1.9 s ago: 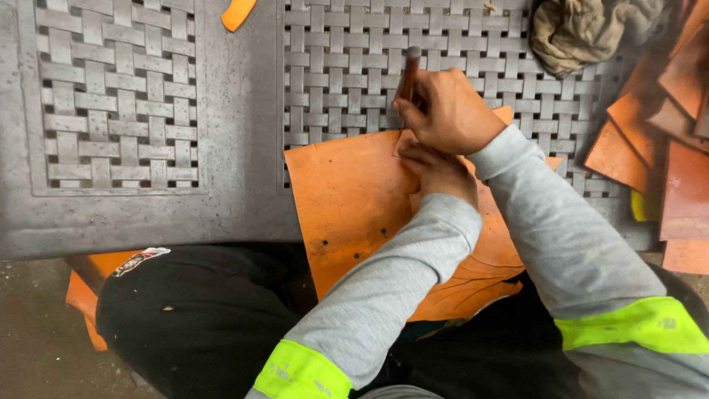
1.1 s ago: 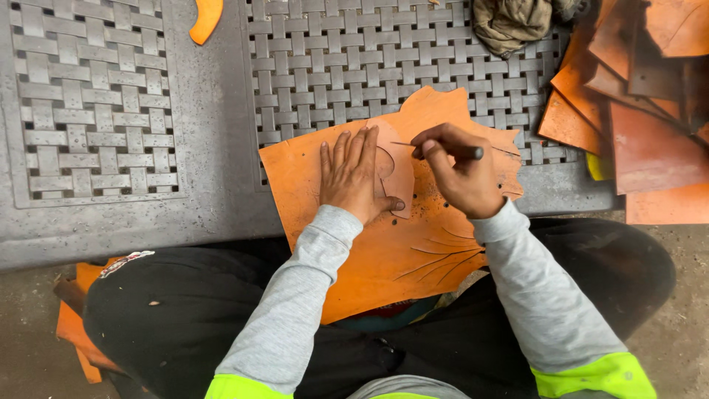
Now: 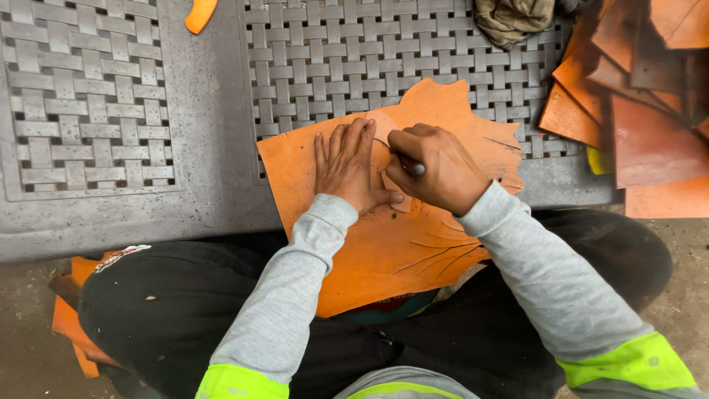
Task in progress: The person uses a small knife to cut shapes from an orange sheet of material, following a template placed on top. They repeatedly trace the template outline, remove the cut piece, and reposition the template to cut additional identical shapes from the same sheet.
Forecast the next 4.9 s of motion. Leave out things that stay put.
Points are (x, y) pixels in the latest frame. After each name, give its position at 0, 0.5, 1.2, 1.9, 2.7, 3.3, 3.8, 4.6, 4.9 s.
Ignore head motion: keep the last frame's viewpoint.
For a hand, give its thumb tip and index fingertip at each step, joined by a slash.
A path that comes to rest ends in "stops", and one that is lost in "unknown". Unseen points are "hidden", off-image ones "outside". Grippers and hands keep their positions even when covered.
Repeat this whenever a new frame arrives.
small wooden-handled knife: (404, 161) (394, 146) (498, 127) (501, 141) (469, 160) (459, 172) stops
curved salmon-orange template: (388, 131) (384, 122) (391, 146) (348, 177) (441, 168) (433, 153) (429, 150) stops
left hand: (401, 207)/(370, 121) (396, 204)/(366, 121) (396, 202)/(385, 179) (340, 233)/(339, 201) (422, 113)/(438, 115) (379, 109)/(399, 98) (392, 114)/(396, 96) (386, 99)/(393, 93) (380, 97)/(392, 88)
right hand: (398, 161)/(411, 160) (371, 149)/(385, 161) (489, 115)/(491, 108) (482, 123)/(482, 111) (464, 170)/(453, 144) (457, 210)/(443, 162) (457, 208)/(438, 161) (449, 211)/(438, 161) (436, 219)/(437, 166)

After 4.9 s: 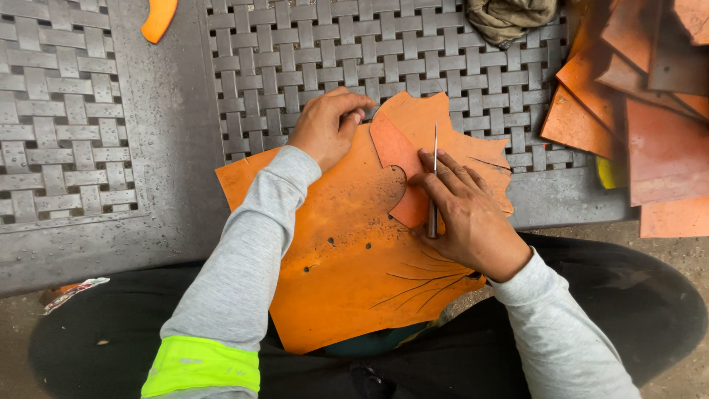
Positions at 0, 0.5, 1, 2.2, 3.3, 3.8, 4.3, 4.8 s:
left hand: (357, 114)/(369, 105) (371, 134)/(379, 107) (372, 133)/(377, 109) (368, 128)/(378, 107) (366, 130)/(374, 105) (369, 127)/(368, 116) (367, 130)/(372, 110) (379, 164)/(382, 148)

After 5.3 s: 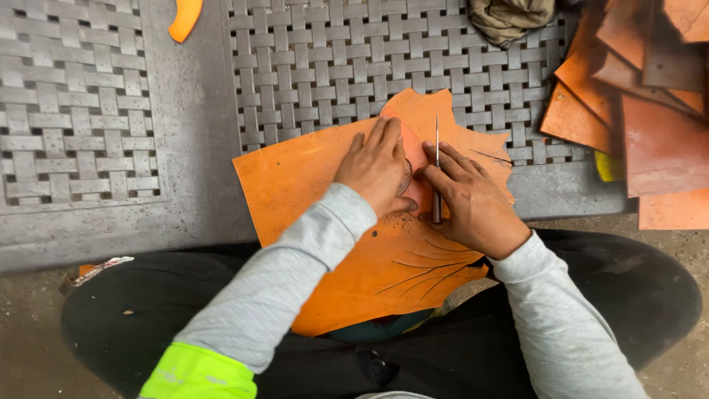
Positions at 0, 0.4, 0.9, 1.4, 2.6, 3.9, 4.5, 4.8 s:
small wooden-handled knife: (436, 175) (465, 124) (443, 124) (428, 108) (464, 263) (454, 262) (409, 74) (366, 94)
curved salmon-orange template: (414, 158) (419, 165) (421, 167) (422, 168) (425, 176) (426, 185) (399, 156) (407, 170)
left hand: (408, 209)/(393, 136) (409, 216)/(400, 154) (409, 215)/(403, 153) (411, 208)/(403, 153) (418, 208)/(411, 140) (412, 162)/(411, 135) (428, 165)/(411, 135) (429, 163)/(410, 134)
right hand: (422, 215)/(420, 171) (449, 111)/(445, 110) (430, 116)/(426, 119) (408, 92)/(428, 110) (447, 236)/(447, 258) (438, 246)/(446, 249) (389, 80)/(401, 82) (353, 112)/(377, 112)

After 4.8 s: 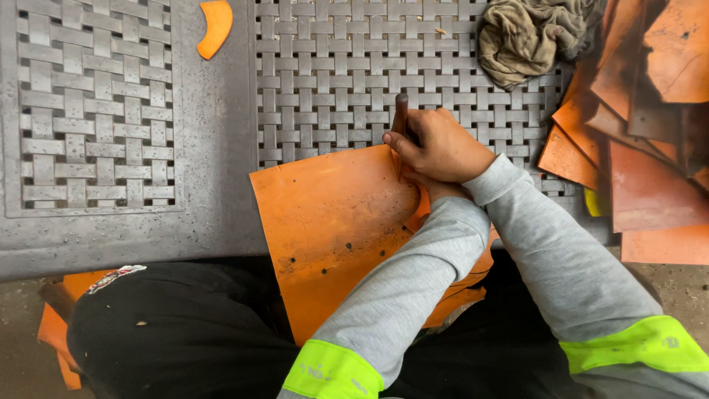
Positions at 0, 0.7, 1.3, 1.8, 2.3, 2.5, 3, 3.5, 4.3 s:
small wooden-handled knife: (400, 124) (388, 111) (415, 87) (588, 80) (519, 187) (483, 197) (480, 192) (470, 192) (452, 206)
curved salmon-orange template: (423, 196) (422, 195) (418, 184) (415, 146) (450, 190) (447, 183) (446, 182) (442, 176) (435, 171)
left hand: (446, 191)/(428, 162) (450, 188)/(428, 160) (446, 195)/(430, 164) (445, 179)/(430, 163) (433, 221)/(433, 147) (435, 227)/(426, 144) (434, 225)/(424, 150) (435, 227)/(424, 152) (424, 226)/(418, 160)
right hand: (387, 140)/(407, 141) (379, 129)/(391, 124) (401, 101)/(413, 104) (566, 78)/(555, 97) (502, 179)/(501, 180) (468, 195)/(469, 193) (463, 191)/(464, 188) (459, 194)/(461, 188) (436, 207)/(443, 215)

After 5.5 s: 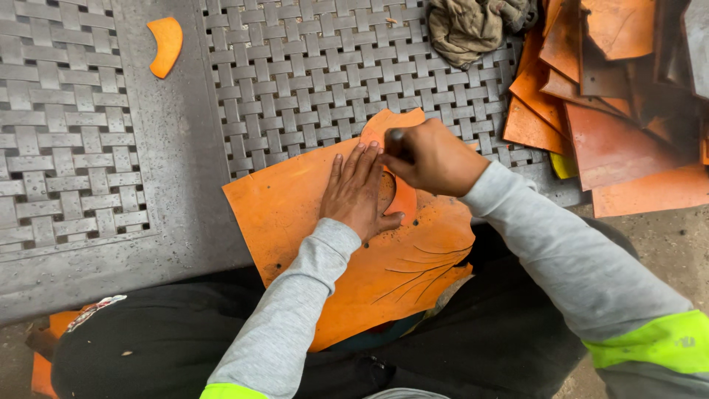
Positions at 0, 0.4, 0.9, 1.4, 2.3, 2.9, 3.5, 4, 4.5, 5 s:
small wooden-handled knife: (393, 144) (508, 164) (473, 163) (461, 167) (470, 166) (464, 170) (478, 163) (498, 154) (494, 147) (463, 145)
curved salmon-orange template: (404, 194) (400, 185) (314, 160) (256, 178) (258, 184) (258, 184) (249, 170) (379, 170) (439, 149) (420, 154)
left hand: (400, 222)/(378, 153) (398, 222)/(377, 153) (320, 210)/(313, 195) (281, 226)/(264, 200) (420, 208)/(397, 151) (271, 252)/(230, 233) (280, 210)/(252, 184) (358, 180)/(360, 172) (405, 113)/(407, 113) (382, 122)/(390, 103)
right hand: (385, 161)/(392, 155) (482, 150)/(472, 144) (468, 161)/(459, 151) (458, 161)/(452, 154) (462, 162)/(461, 156) (461, 167)/(458, 151) (473, 160)/(465, 149) (485, 143)/(480, 129) (472, 156)/(474, 133) (456, 179)/(447, 152)

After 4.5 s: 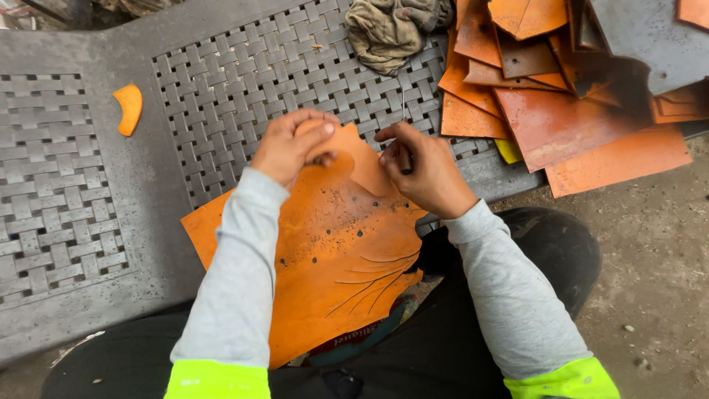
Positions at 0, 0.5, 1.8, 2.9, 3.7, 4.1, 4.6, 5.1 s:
small wooden-handled knife: (404, 146) (384, 149) (376, 174) (366, 172) (365, 172) (365, 172) (392, 165) (418, 153)
curved salmon-orange template: (360, 157) (356, 163) (350, 173) (346, 173) (347, 175) (347, 174) (347, 175) (352, 181)
left hand: (326, 130)/(333, 130) (324, 141)/(329, 122) (312, 161)/(319, 138) (311, 159)/(320, 136) (308, 156)/(314, 138) (312, 158)/(314, 138) (317, 160)/(305, 126) (365, 216)/(344, 162)
right hand: (386, 158)/(382, 138) (386, 182)/(368, 158) (380, 219)/(362, 187) (370, 229)/(362, 198) (371, 229)/(360, 197) (369, 229)/(360, 198) (376, 209)/(370, 163) (394, 149)/(392, 141)

